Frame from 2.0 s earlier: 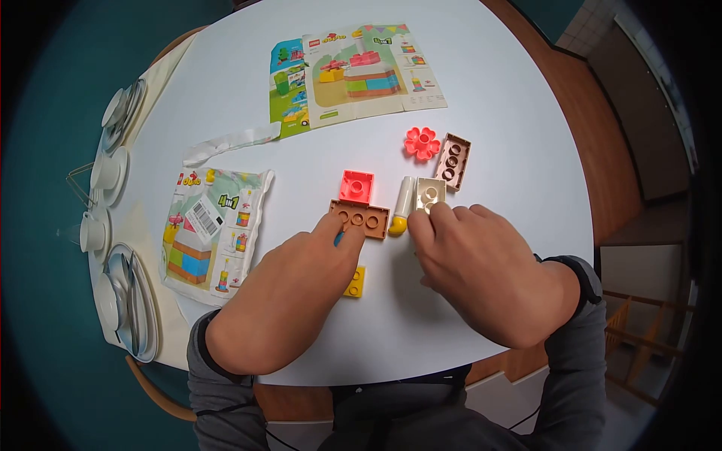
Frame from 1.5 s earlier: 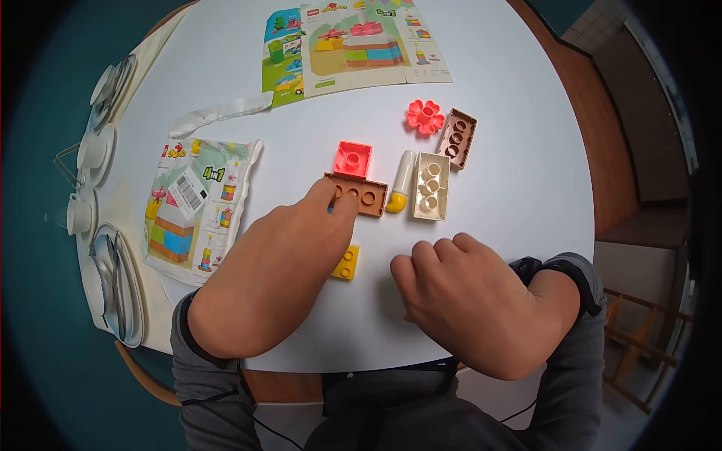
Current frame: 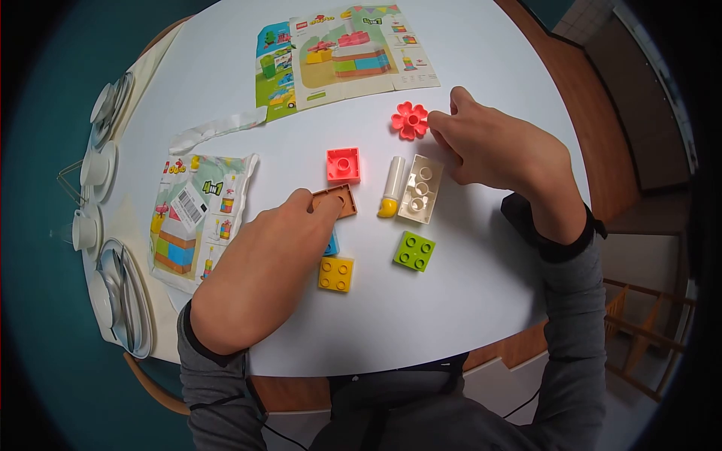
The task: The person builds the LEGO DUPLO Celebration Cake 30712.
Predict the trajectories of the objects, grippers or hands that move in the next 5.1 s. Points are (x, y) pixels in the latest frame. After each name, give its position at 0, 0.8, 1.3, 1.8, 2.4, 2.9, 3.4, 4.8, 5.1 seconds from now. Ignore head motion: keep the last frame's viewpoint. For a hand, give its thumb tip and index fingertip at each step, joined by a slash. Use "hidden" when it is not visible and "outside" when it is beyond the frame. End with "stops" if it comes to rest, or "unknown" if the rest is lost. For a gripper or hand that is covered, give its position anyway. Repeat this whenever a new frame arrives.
brown 2x4 plate: hidden (376, 293) (388, 307) (401, 257) (401, 263) (392, 262) stops
brown 2x4 plate: (336, 203) (330, 201) (331, 202) (320, 203) stops
white curved brick: (421, 188) (421, 188) (421, 188) (422, 162) stops
left hand: (306, 257)/(331, 199) (293, 252)/(307, 197) (297, 259)/(312, 188) (371, 343)/(375, 305) (379, 332)/(383, 289) (375, 307)/(388, 276) (369, 304)/(384, 278) (363, 304)/(373, 280) (362, 306)/(368, 287)
right hand: (464, 161)/(456, 139) (407, 290)/(382, 276) (406, 290)/(396, 276) (429, 239)/(434, 236) (496, 171)/(467, 143) (520, 175)/(488, 143) (532, 175)/(508, 144) (530, 172)/(497, 126) (495, 157)/(469, 139)

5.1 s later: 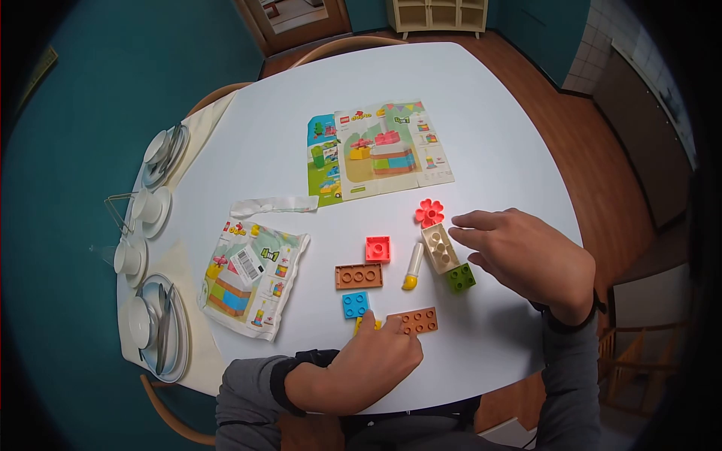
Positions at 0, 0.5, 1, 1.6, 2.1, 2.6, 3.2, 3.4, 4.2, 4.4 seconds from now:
brown 2x4 plate: (412, 322) (414, 321) (412, 320) (412, 321) (412, 320) (412, 320) (408, 324) (402, 319) stops
white curved brick: (440, 248) (438, 247) (438, 246) (433, 248) (446, 263) (430, 272) stops
blue 2x2 brick: (355, 304) (355, 304) (355, 304) (355, 304) (355, 304) (355, 304) (364, 310) (390, 287) (423, 313) (422, 315)
left hand: (387, 354)/(392, 340) (396, 354)/(403, 333) (402, 353)/(404, 333) (411, 359)/(403, 335) (416, 362)/(405, 334) (398, 363)/(401, 340) (398, 361)/(396, 339) (395, 361)/(390, 339) (391, 355)/(394, 334) (393, 357)/(394, 331)
right hand: (486, 242)/(468, 230) (474, 255)/(477, 259) (467, 253)/(474, 260) (470, 243)/(461, 236) (463, 249)/(469, 243) (438, 276)/(413, 267) (384, 300)/(355, 291) (407, 301)/(379, 279) (437, 328)/(419, 302) (437, 328)/(419, 304)

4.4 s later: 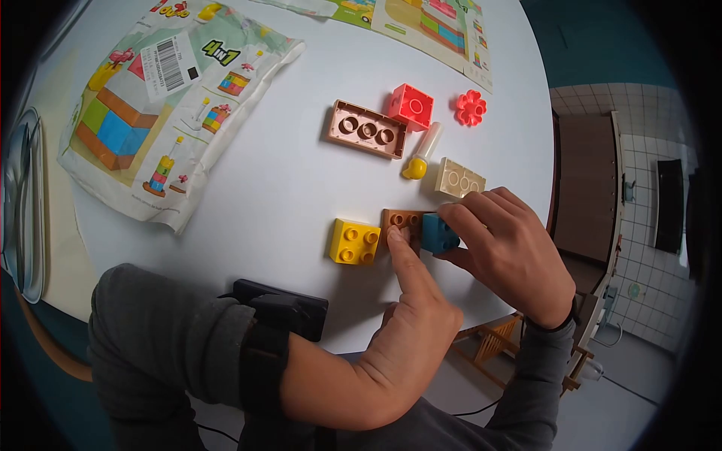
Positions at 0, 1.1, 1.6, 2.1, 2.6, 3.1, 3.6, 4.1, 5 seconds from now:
brown 2x4 plate: (406, 225) (421, 241) (419, 289) (415, 307) (412, 306) (410, 304) (408, 302) (408, 300) hidden
brown 2x4 plate: (367, 130) (367, 130) (367, 130) (367, 130) (367, 130) (367, 130) (367, 130) (376, 144) (418, 313)
lime green 2x2 brick: (468, 210) (468, 210) (474, 215) (438, 257) (390, 311) (390, 308) (376, 308) (376, 310) hidden
blue 2x2 brick: (440, 231) hidden (421, 291) (429, 304) (424, 309) (424, 310) (419, 312) (416, 312) (426, 309)
left hand: (388, 283)/(397, 243) (386, 287)/(391, 284) (486, 240)/(491, 214) (446, 296)/(493, 269) (391, 328)/(433, 291) (388, 331)/(427, 295) (405, 231)/(433, 188) (371, 163)/(374, 127) (380, 334)/(427, 282)
right hand: (450, 254)/(453, 217) (448, 257)/(453, 235) (437, 307)/(453, 283) (432, 319)/(446, 292) (424, 318)/(438, 287) (419, 322)/(434, 289) (419, 326)/(436, 293) (418, 326)/(433, 295) (421, 319)/(440, 282)

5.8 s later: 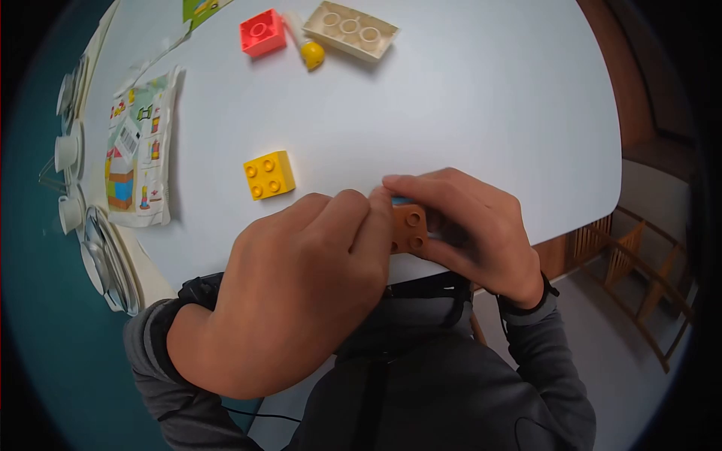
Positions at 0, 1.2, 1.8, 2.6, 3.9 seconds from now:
brown 2x4 plate: (404, 228) (328, 144) hidden hidden hidden
white curved brick: (351, 30) (351, 30) (329, 18) (315, 102) (292, 105)
lime green 2x2 brick: hidden (313, 153) (296, 140) hidden hidden
left hand: (356, 262)/(375, 194) (332, 151)/(336, 139) (325, 123)/(327, 151) (206, 188)/(191, 91) (223, 215)/(203, 119)
right hand: (421, 236)/(391, 173) outside (351, 45)/outside (355, 108)/(263, 73) (340, 92)/(324, 68)

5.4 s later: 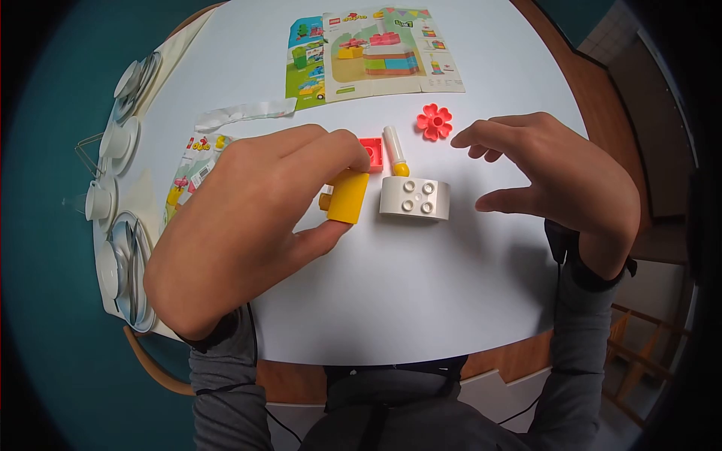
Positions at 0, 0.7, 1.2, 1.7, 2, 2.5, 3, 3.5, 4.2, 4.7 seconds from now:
yellow 2x2 brick: (345, 196) (316, 199) (316, 190) (327, 186) (335, 189) (333, 190) (334, 188) (343, 195) (356, 200) (356, 200)
coral 2x2 brick: (370, 154) (370, 154) (370, 154) (370, 154) (370, 154) (370, 154) (370, 154) (370, 154) (375, 162) (430, 150)
left hand: (327, 218)/(350, 164) (310, 213)/(304, 171) (314, 199)/(312, 161) (327, 192)/(331, 149) (332, 198)/(338, 153) (330, 199)/(336, 153) (332, 199)/(339, 151) (336, 197)/(347, 152) (354, 166)/(376, 133) (439, 186)/(424, 92)

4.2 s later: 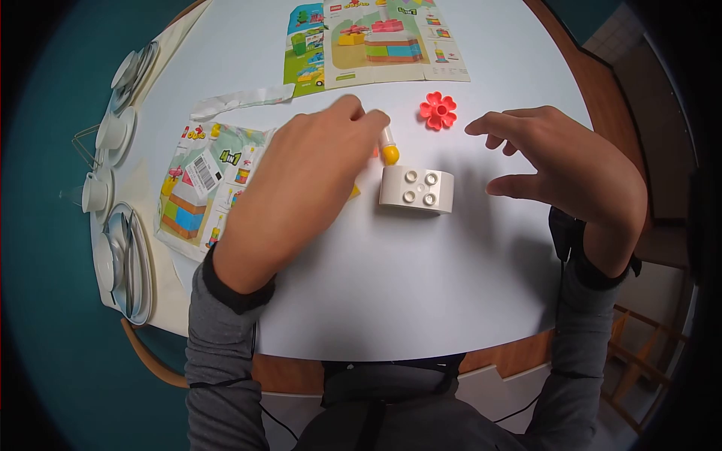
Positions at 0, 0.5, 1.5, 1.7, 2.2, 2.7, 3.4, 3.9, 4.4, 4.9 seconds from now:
white curved brick: (416, 189) (416, 189) (416, 189) (416, 189) (416, 189) (395, 188) (432, 213) hidden hidden hidden
coral 2x2 brick: (375, 151) (434, 137) (423, 184) (424, 183) (423, 175) (422, 187) (425, 189) (433, 191) (434, 192) (440, 193)
coral flower piece: (438, 110) (438, 110) (438, 110) (438, 110) (438, 110) (438, 110) (438, 110) (438, 110) (450, 123) (457, 122)
left hand: (352, 155)/(376, 120) (444, 177)/(428, 74) (401, 197)/(406, 124) (403, 197)/(411, 127) (399, 201)/(412, 127) (392, 203)/(409, 142) (402, 209)/(410, 162) (398, 212)/(405, 176) (394, 213)/(406, 177) (407, 214)/(415, 175)
right hand: (501, 180)/(478, 125) (465, 161)/(445, 70) (456, 183)/(419, 165) (459, 182)/(416, 155) (458, 191)/(428, 144) (457, 205)/(430, 150) (470, 199)/(450, 145) (460, 130)/(426, 98) (459, 138)/(446, 115) (464, 127)/(461, 113)

